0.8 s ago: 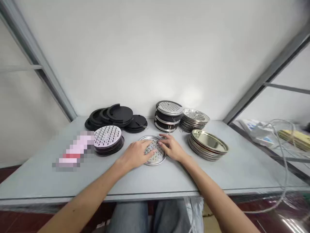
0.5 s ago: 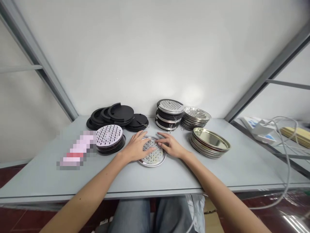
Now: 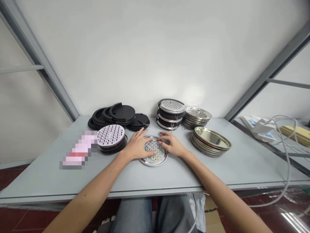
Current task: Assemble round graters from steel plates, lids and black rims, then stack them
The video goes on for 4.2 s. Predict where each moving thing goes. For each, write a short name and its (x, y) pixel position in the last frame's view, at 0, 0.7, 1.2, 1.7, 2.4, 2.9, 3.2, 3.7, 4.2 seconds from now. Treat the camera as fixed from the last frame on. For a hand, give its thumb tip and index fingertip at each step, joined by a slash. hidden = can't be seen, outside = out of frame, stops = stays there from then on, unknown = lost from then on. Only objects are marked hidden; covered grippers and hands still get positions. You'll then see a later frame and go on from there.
round steel plate with perforated insert: (154, 151) (154, 152) (154, 152) (153, 152) (153, 152) (153, 152) (155, 147) (154, 144) (154, 144)
left hand: (156, 154)/(153, 140) (158, 156)/(153, 140) (158, 156)/(154, 141) (158, 157)/(154, 141) (157, 157)/(154, 141) (157, 156)/(153, 140) (158, 150)/(152, 134) stops
right hand: (159, 142)/(157, 140) (156, 145)/(153, 141) (156, 145)/(153, 141) (157, 144)/(153, 141) (157, 143)/(152, 142) (157, 143)/(153, 141) (161, 139)/(158, 140) (162, 138)/(159, 138) (169, 137)/(164, 135)

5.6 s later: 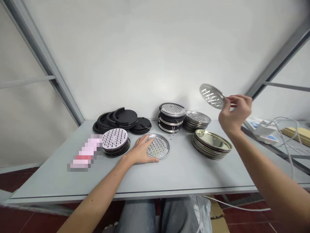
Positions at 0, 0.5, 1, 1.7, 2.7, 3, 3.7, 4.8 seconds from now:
round steel plate with perforated insert: (157, 146) (157, 148) (157, 148) (157, 154) hidden hidden hidden (158, 135)
perforated steel lid: (213, 96) (163, 128) (161, 136) (156, 145) (158, 144) (158, 144) (158, 144) (158, 132)
left hand: (158, 163)/(155, 138) (158, 149)/(142, 121) (158, 155)/(149, 123) (154, 162)/(152, 138) (157, 160)/(152, 138) (158, 159)/(153, 136) (158, 160)/(151, 137) (151, 137)/(150, 130)
right hand: (226, 99)/(224, 97) (182, 124)/(179, 124) (176, 127)/(171, 126) (163, 139)/(162, 141) (164, 139)/(168, 143) (165, 139)/(167, 143) (165, 139)/(163, 140) (167, 136)/(167, 132)

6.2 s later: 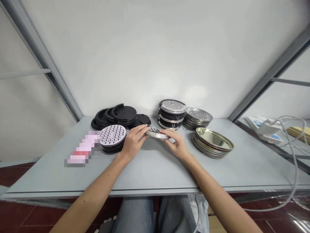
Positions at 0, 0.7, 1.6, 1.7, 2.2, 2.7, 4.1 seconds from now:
round steel plate with perforated insert: (157, 136) (158, 133) (158, 130) (157, 130) (157, 135) (157, 132) hidden
perforated steel lid: (157, 132) (158, 130) (158, 120) (158, 127) (157, 132) (157, 129) (156, 139)
left hand: (147, 135)/(152, 127) (147, 134)/(145, 120) (148, 131)/(147, 129) (148, 133)/(145, 124) (151, 137)/(152, 130) (147, 133)/(147, 123) (150, 143)/(150, 135)
right hand: (164, 139)/(160, 132) (167, 135)/(165, 129) (167, 133)/(165, 128) (167, 134)/(166, 128) (164, 137)/(165, 125) (167, 136)/(165, 131) (157, 156)/(152, 149)

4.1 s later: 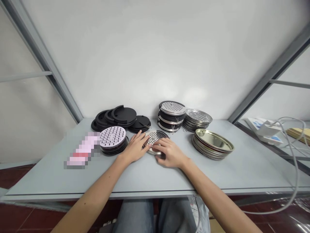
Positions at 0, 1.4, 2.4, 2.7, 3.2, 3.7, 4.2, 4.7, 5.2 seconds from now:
perforated steel lid: (156, 140) (164, 143) (165, 143) (165, 143) (167, 143) (174, 141) (173, 142) (163, 143) (159, 141)
round black rim: (124, 114) (124, 114) (130, 110) (144, 115) (141, 145) (145, 149) (152, 150) (153, 145) (154, 143)
left hand: (150, 145)/(150, 136) (143, 125)/(145, 121) (121, 117)/(126, 118) (131, 123)/(139, 124) (126, 152)/(140, 152) (128, 159)/(142, 158) (139, 159)/(151, 158) (150, 147)/(154, 140) (151, 151)/(152, 138)
right hand: (157, 157)/(152, 151) (166, 138)/(165, 139) (169, 137)/(167, 138) (168, 138)/(166, 139) (162, 152)/(162, 139) (171, 152)/(167, 145) (173, 151)/(169, 144) (164, 159)/(158, 153) (167, 133)/(164, 134)

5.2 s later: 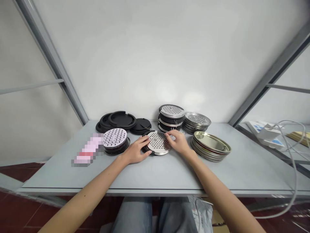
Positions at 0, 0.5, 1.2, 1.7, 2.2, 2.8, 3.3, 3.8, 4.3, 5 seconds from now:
left hand: (151, 152)/(152, 140) (151, 156)/(150, 137) (152, 156)/(148, 133) (152, 155)/(147, 132) (150, 156)/(146, 133) (151, 157)/(147, 134) (150, 158)/(148, 135) (151, 159)/(149, 135) (151, 159)/(150, 138) (151, 149)/(150, 137)
right hand: (167, 135)/(164, 136) (168, 139)/(167, 137) (164, 154)/(162, 137) (164, 153)/(162, 135) (164, 154)/(162, 134) (164, 153)/(162, 133) (164, 155)/(162, 133) (165, 156)/(162, 134) (165, 157)/(161, 136) (162, 151)/(160, 137)

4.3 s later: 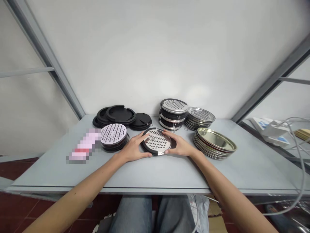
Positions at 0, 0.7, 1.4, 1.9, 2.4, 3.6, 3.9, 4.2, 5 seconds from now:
perforated steel lid: (158, 141) (157, 135) (160, 130) (159, 133) (158, 136) (160, 129) (163, 122) (167, 115) (175, 98)
round black rim: (157, 143) (157, 140) (159, 134) (159, 132) (158, 142) (160, 133) (175, 111) (169, 91) (174, 103)
left hand: (151, 156)/(150, 134) (152, 146)/(151, 134) (147, 140)/(149, 131) (145, 137)/(145, 130) (152, 147)/(154, 139) (144, 139)/(144, 129) (141, 139)/(144, 132) (141, 139)/(145, 135) (143, 138)/(146, 139)
right hand: (166, 154)/(162, 132) (163, 148)/(161, 133) (174, 133)/(169, 128) (172, 133)/(170, 128) (163, 146)/(163, 133) (170, 142)/(166, 132) (185, 121)/(185, 110) (174, 97)/(170, 88) (178, 108)/(175, 101)

